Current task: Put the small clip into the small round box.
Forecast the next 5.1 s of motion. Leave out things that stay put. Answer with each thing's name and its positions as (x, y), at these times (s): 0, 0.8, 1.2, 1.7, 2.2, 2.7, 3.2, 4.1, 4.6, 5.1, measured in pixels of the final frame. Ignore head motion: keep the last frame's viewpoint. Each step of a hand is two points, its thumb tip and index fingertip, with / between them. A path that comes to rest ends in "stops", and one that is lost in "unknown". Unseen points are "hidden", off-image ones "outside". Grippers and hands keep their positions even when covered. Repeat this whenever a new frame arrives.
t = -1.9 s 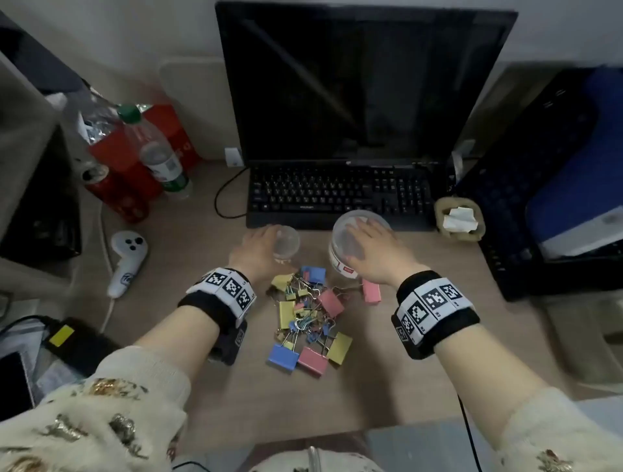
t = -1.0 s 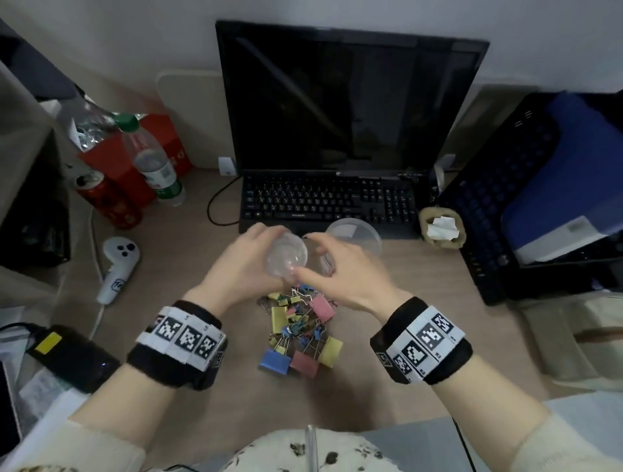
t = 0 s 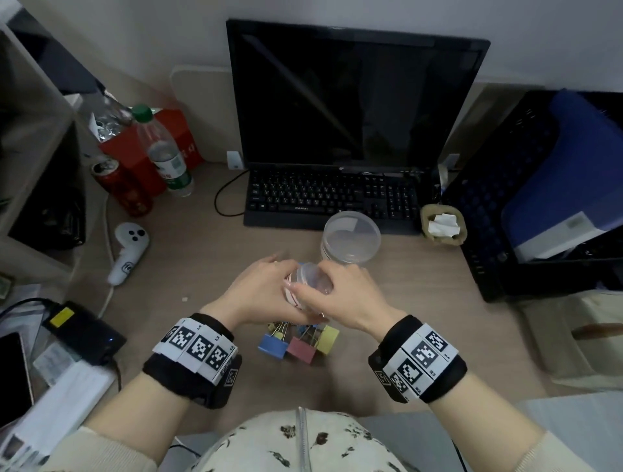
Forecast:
small clear round box: (306, 286) (280, 269) (275, 280) (269, 295) (265, 294) (271, 300) (264, 301) (259, 300) (277, 298) (266, 296)
small clear round lid: (311, 278) (379, 312) (374, 312) stops
small pink binder clip: hidden hidden hidden hidden hidden (295, 272) (283, 283) (262, 301) (266, 300) (270, 298)
small blue binder clip: hidden hidden hidden hidden hidden hidden hidden (307, 292) (279, 289) (260, 297)
left hand: (324, 318)/(301, 292) (308, 288)/(275, 254) (300, 297)/(270, 261) (292, 312)/(266, 278) (288, 309)/(263, 276) (292, 318)/(270, 282) (284, 318)/(262, 284) (278, 317)/(259, 281) (300, 317)/(286, 279) (286, 314)/(266, 279)
right hand: (290, 285)/(322, 290) (363, 322)/(389, 297) (328, 323)/(329, 298) (315, 326)/(310, 306) (335, 303)/(332, 296) (329, 281)/(324, 276) (302, 293)/(294, 280) (314, 292)/(313, 285) (278, 281)/(278, 278) (298, 309)/(296, 286)

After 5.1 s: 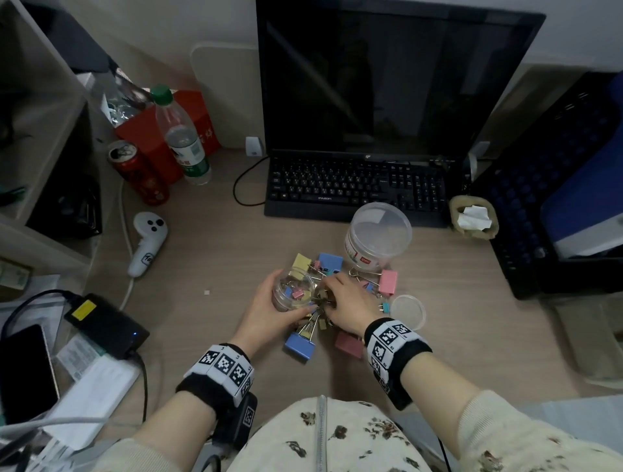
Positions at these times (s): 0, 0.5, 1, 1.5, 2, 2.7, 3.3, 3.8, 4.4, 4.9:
small clear round box: (293, 291) (295, 289) (303, 288) (293, 293) (291, 295) (291, 293) (283, 295) (264, 288) (263, 295) (273, 296)
small blue binder clip: (287, 292) (290, 289) (298, 287) (288, 292) (285, 295) (286, 293) (277, 296) (259, 291) (256, 298) (267, 298)
left hand: (316, 310)/(291, 272) (318, 310)/(289, 269) (321, 313)/(303, 275) (314, 315)/(293, 278) (311, 315)/(289, 279) (314, 313)/(286, 276) (305, 316)/(277, 277) (286, 307)/(262, 276) (285, 313)/(261, 280) (295, 315)/(269, 278)
right hand: (324, 304)/(322, 280) (335, 292)/(338, 289) (316, 261)/(316, 265) (328, 316)/(325, 306) (329, 328)/(325, 304) (324, 317)/(327, 306) (328, 279)/(333, 284) (297, 278)/(297, 274) (309, 313)/(303, 307) (306, 273)/(313, 273)

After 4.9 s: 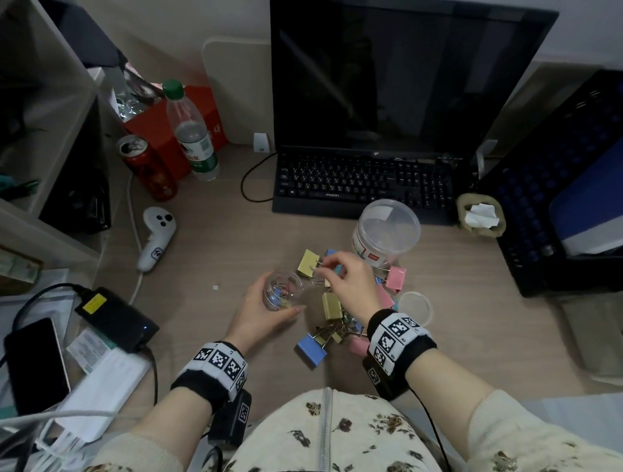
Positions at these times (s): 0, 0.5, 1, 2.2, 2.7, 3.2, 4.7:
large blue binder clip: (311, 350) (311, 350) (311, 350) (311, 350) (311, 350) (311, 350) (299, 323)
right hand: (316, 268)/(323, 269) (336, 323)/(334, 316) (335, 341)/(328, 329) (339, 330)/(342, 325) (346, 328)/(347, 322) (336, 337)/(346, 326) (315, 311)/(324, 301)

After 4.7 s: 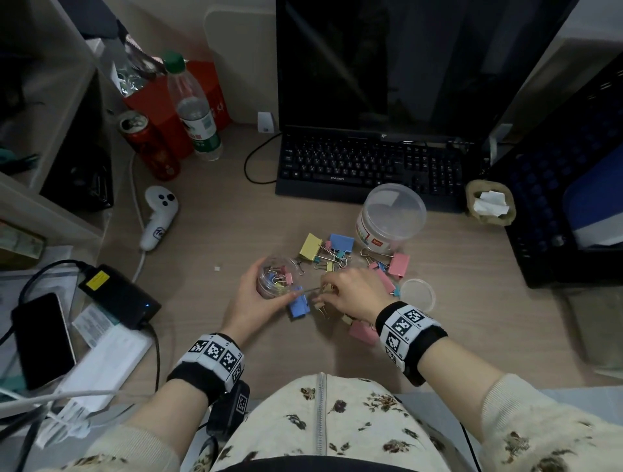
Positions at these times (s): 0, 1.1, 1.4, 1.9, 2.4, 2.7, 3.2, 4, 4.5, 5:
small clear round box: (277, 277) (283, 280) (286, 280) (297, 281) (303, 279) (314, 278) (305, 275) (308, 274) stops
left hand: (299, 295)/(271, 258) (304, 298)/(278, 262) (309, 300)/(279, 264) (319, 301)/(290, 262) (323, 300)/(301, 260) (337, 296)/(319, 261) (328, 297)/(300, 258) (326, 297)/(304, 256) (331, 297)/(308, 256) (332, 298)/(310, 257)
right hand: (316, 294)/(325, 285) (333, 321)/(326, 303) (337, 321)/(318, 297) (341, 317)/(327, 301) (347, 275)/(346, 274) (333, 281)/(322, 263) (352, 315)/(371, 279) (364, 300)/(376, 279) (363, 298)/(374, 286) (379, 287)/(384, 286)

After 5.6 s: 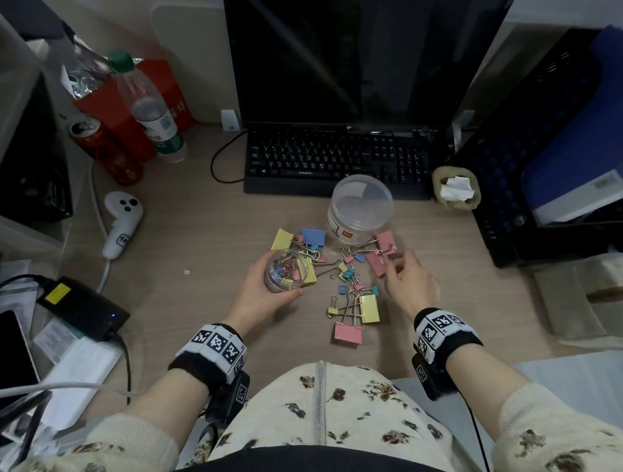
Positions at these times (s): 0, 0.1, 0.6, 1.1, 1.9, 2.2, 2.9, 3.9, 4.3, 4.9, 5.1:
small clear round box: (285, 272) (287, 271) (289, 272) (285, 273) (298, 273) (294, 274) (296, 277) (297, 278) (295, 279) (300, 279) (305, 278)
large pink binder clip: (377, 263) (377, 263) (390, 266) stops
small yellow binder clip: (333, 311) (333, 311) (333, 311) (333, 311) (333, 311) (333, 311) (330, 299) hidden hidden (340, 261) (315, 280)
left hand: (305, 294)/(283, 253) (307, 293)/(284, 253) (307, 292)/(285, 253) (304, 294)/(280, 254) (320, 293)/(299, 257) (314, 295)/(292, 258) (318, 297)/(297, 258) (316, 299)/(296, 259) (316, 300)/(296, 261) (323, 301)/(300, 262) (328, 300)/(309, 261)
right hand: (388, 260)/(395, 262) (392, 260)/(399, 268) (339, 288)/(345, 264) (348, 270)/(346, 264) (329, 267)/(326, 260) (332, 319)/(331, 296) (340, 299)/(338, 301) (317, 324)/(323, 302) (332, 320)/(324, 306) (334, 263)/(338, 265) (315, 273)/(324, 270)

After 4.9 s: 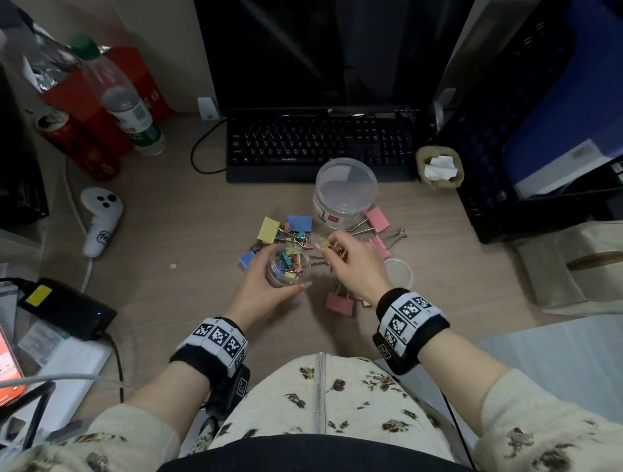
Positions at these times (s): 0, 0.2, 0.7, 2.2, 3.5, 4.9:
small yellow binder clip: (326, 244) (301, 263) hidden hidden hidden hidden
right hand: (321, 247)/(325, 249) (301, 258)/(311, 254) (329, 273)/(333, 247) (347, 245)/(343, 238) (339, 279)/(347, 265) (328, 284)/(330, 270)

